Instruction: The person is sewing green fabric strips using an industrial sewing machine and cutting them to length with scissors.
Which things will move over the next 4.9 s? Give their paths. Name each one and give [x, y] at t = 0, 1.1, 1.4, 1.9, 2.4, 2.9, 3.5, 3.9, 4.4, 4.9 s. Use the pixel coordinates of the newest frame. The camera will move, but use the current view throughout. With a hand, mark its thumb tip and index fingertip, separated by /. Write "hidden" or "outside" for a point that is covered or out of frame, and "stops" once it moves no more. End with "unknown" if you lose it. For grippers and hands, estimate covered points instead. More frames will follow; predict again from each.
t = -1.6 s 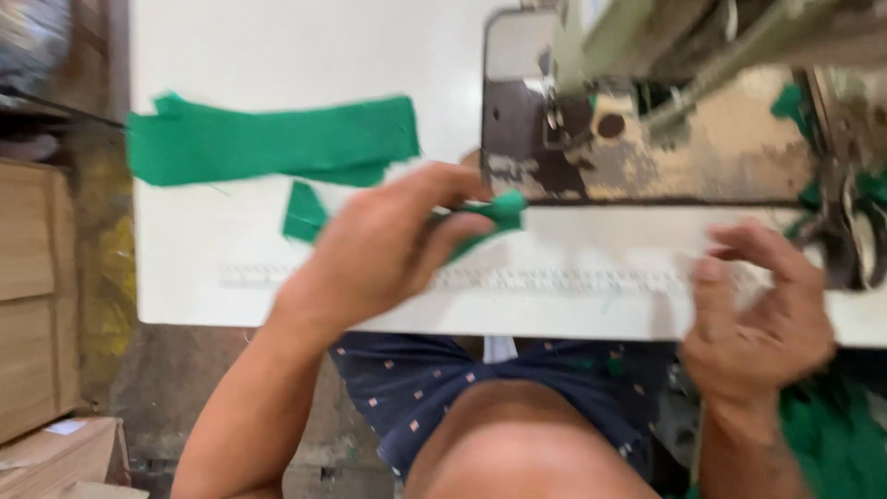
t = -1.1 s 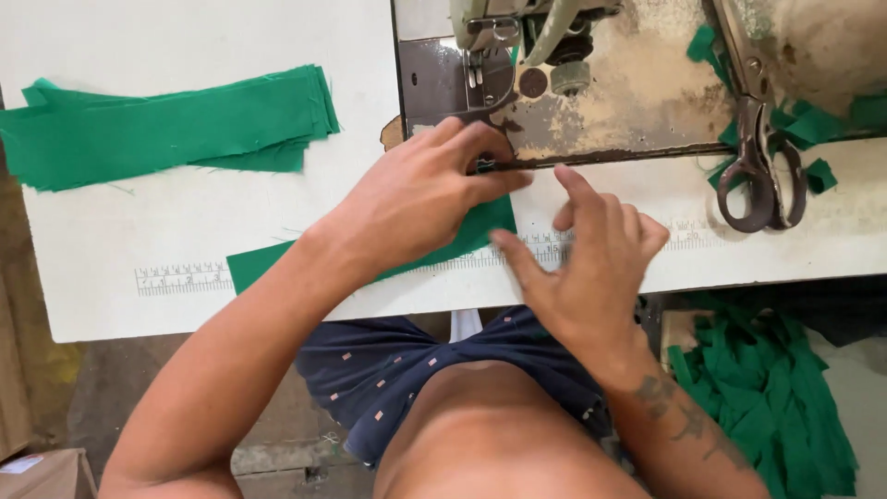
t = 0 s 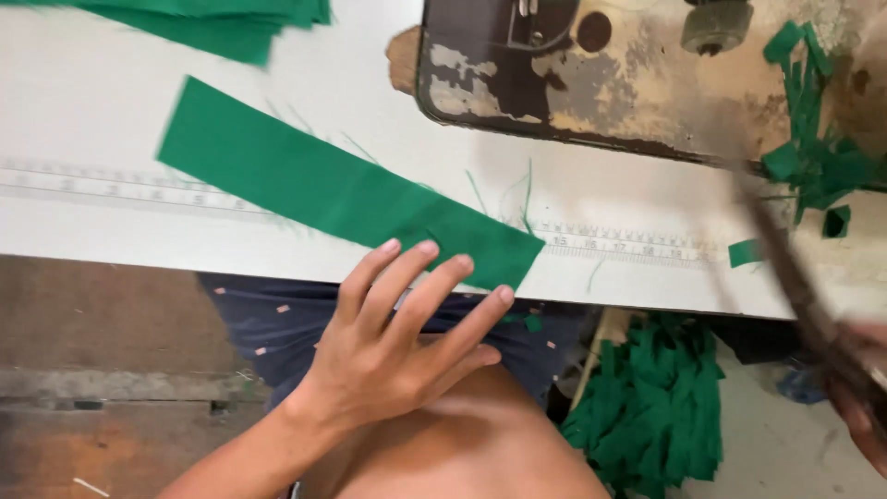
large metal scissors: [811, 312] [679, 343] [703, 321] [799, 163] [805, 187] stops
green fabric strip: [346, 187] [347, 196] [355, 199] [334, 218] [363, 221] [365, 224] [335, 84] [338, 76] [341, 75] [353, 73]
left hand: [505, 359]/[506, 297] [519, 367]/[509, 296] [518, 374]/[506, 297] [473, 217]/[520, 181] [536, 187]/[548, 187] [522, 211]/[534, 193] [468, 119]/[497, 98] [477, 106]/[494, 90] [486, 110]/[514, 82] [471, 69]/[509, 50]
right hand: [841, 346]/[850, 344] [719, 431]/[695, 328] [723, 397]/[698, 296] [771, 252]/[803, 197] [542, 231]/[659, 165] [529, 254]/[547, 234] [497, 236]/[515, 115] [506, 235]/[521, 108] [515, 239]/[527, 104] [527, 213]/[533, 94]

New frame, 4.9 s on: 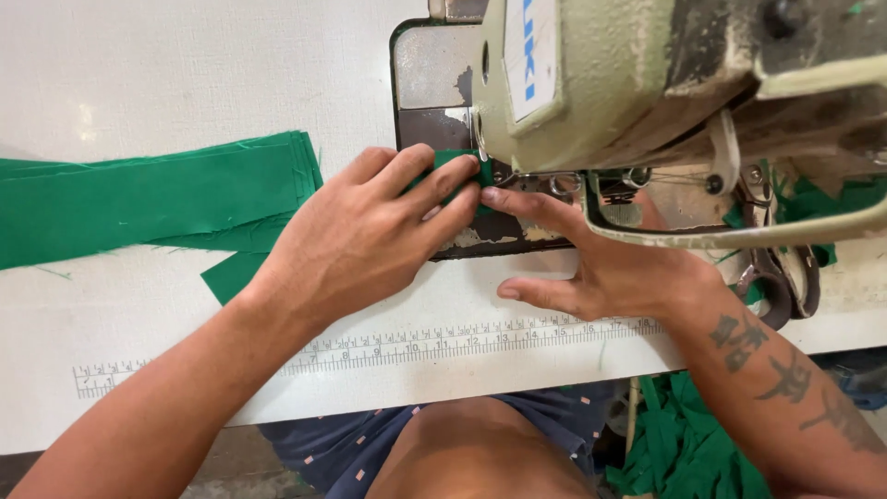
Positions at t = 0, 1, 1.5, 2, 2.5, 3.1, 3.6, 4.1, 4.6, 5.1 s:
green fabric strip: [346, 215] [337, 224] [334, 214] [343, 220] [430, 137] [332, 178] stops
green fabric strip: hidden hidden hidden hidden hidden hidden hidden hidden [46, 338] [378, 323]
left hand: [440, 208]/[468, 186] [447, 211]/[464, 184] [453, 211]/[458, 205] [430, 207]/[468, 197] [432, 201]/[467, 171] unknown
right hand: [518, 298]/[500, 199] [495, 287]/[489, 203] [578, 185]/[536, 163] [589, 171]/[674, 128] outside [739, 88]/[765, 97] [674, 67]/[621, 57] [671, 99]/[692, 61] [690, 217]/[742, 192] [549, 317]/[639, 251]

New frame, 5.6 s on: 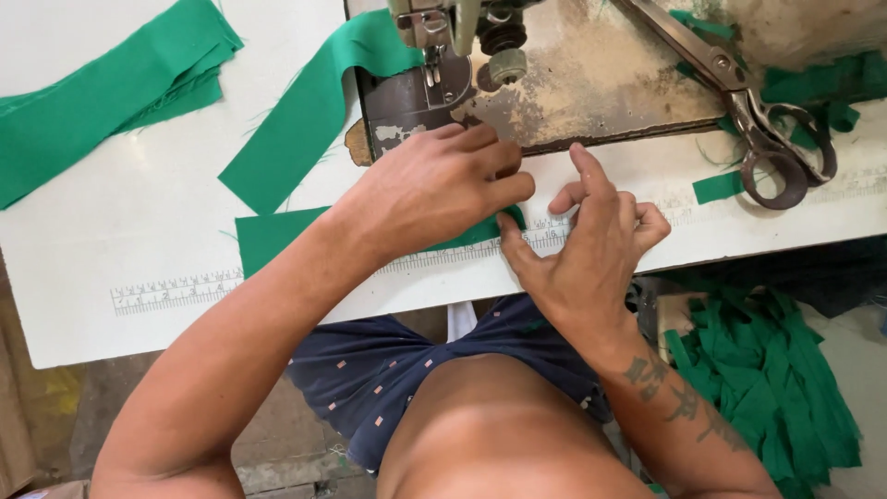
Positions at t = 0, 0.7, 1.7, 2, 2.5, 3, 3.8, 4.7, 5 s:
green fabric strip: [367, 236] [360, 231] [346, 227] [346, 223] [327, 165] [317, 140] [302, 137] [296, 131] [303, 112]
left hand: [498, 189]/[501, 190] [468, 188]/[492, 182] [456, 226]/[473, 213] [458, 230]/[477, 210] [411, 148]/[427, 124] [400, 115]/[421, 93] [397, 125]/[416, 107] [393, 123]/[418, 96] [382, 101]/[411, 80]
right hand: [507, 217]/[578, 151] [494, 272]/[496, 221] [517, 307]/[483, 220] [518, 306]/[481, 217] [489, 212]/[447, 143] [490, 195]/[458, 120] [464, 186]/[432, 112] [460, 185]/[428, 108] [474, 192]/[447, 86]

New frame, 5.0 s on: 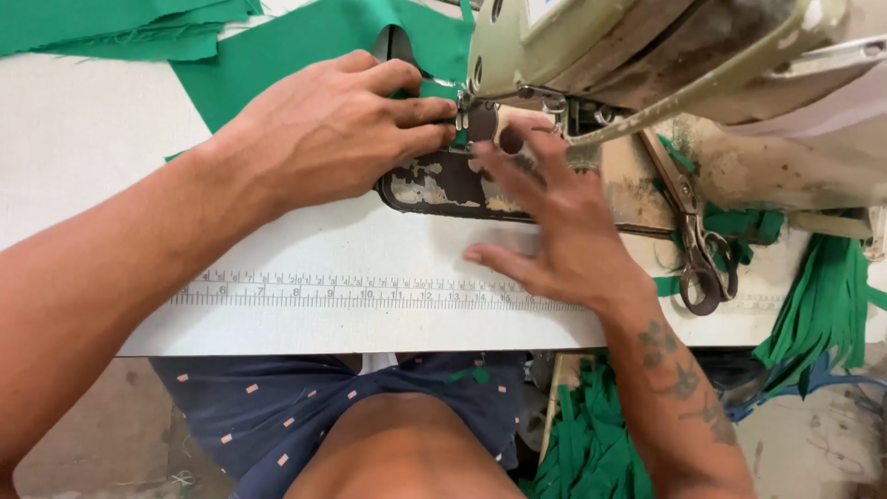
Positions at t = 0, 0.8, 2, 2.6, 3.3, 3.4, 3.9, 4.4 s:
green fabric strip: [312, 125] [317, 98] stops
green fabric strip: hidden hidden [363, 259] [336, 269] [290, 188] [292, 185] [301, 186] [319, 157]
left hand: [406, 144]/[441, 134] [213, 26]/[181, 6] [471, 218]/[515, 210] [478, 256]/[488, 232] [405, 213]/[429, 196] [408, 210]/[430, 194] [422, 207]/[441, 185] [418, 164]/[442, 148]
right hand: [468, 255]/[475, 153] [727, 282]/[742, 253] [504, 260]/[566, 223] [485, 292]/[496, 274] [450, 298]/[447, 210] [450, 297]/[447, 208] [459, 297]/[454, 204] [471, 266]/[459, 174]

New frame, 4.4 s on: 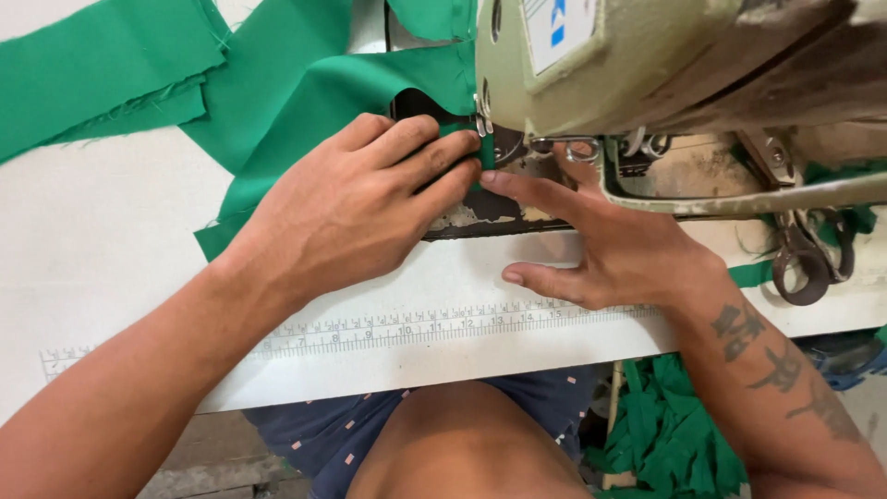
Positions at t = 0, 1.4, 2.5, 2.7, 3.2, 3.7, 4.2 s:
green fabric strip: hidden hidden [410, 277] [433, 287] [452, 292] [420, 286] [338, 252]
left hand: [442, 186]/[467, 161] [194, 1]/[152, 4] [505, 290]/[498, 270] [502, 250]/[573, 225] [545, 236]/[563, 259] [546, 314]/[574, 269] [397, 269]/[435, 234]
right hand: [518, 277]/[492, 177] [564, 290]/[582, 209] [593, 277]/[626, 252] [551, 297]/[639, 241] [568, 308]/[625, 278] [556, 347]/[575, 306] [499, 359]/[490, 279]

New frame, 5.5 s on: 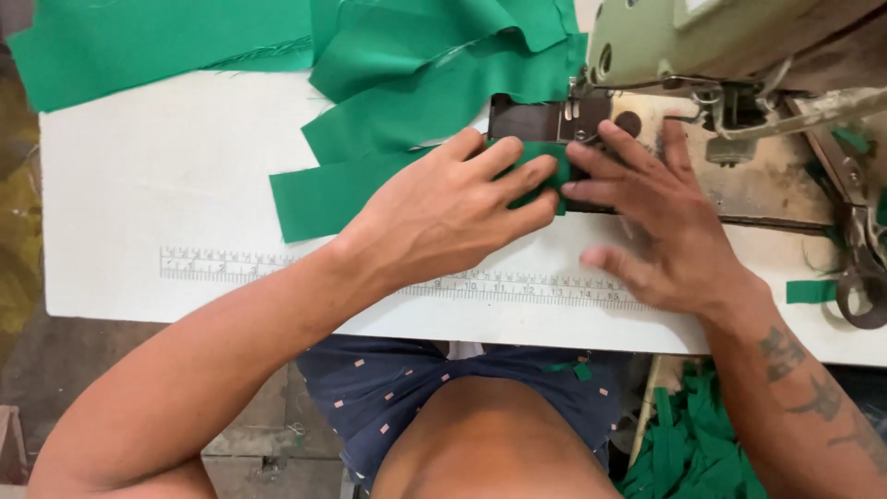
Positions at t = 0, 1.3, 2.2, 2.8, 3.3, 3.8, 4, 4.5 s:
green fabric strip: [402, 183] [426, 165] [437, 155] [428, 152] [449, 124] [425, 128] stops
green fabric strip: hidden hidden hidden hidden hidden hidden [224, 18] [229, 109]
left hand: [521, 201]/[534, 199] [519, 179]/[543, 171] [514, 157]/[546, 143] [528, 166]/[545, 157] [515, 148]/[538, 143] outside [268, 48]/[248, 22] [292, 113]/[285, 118]
right hand: [584, 255]/[570, 191] [566, 195]/[573, 137] outside [567, 210]/[573, 161] [562, 201]/[570, 149] [585, 196]/[615, 131] [432, 286]/[423, 225] [428, 235]/[422, 164]

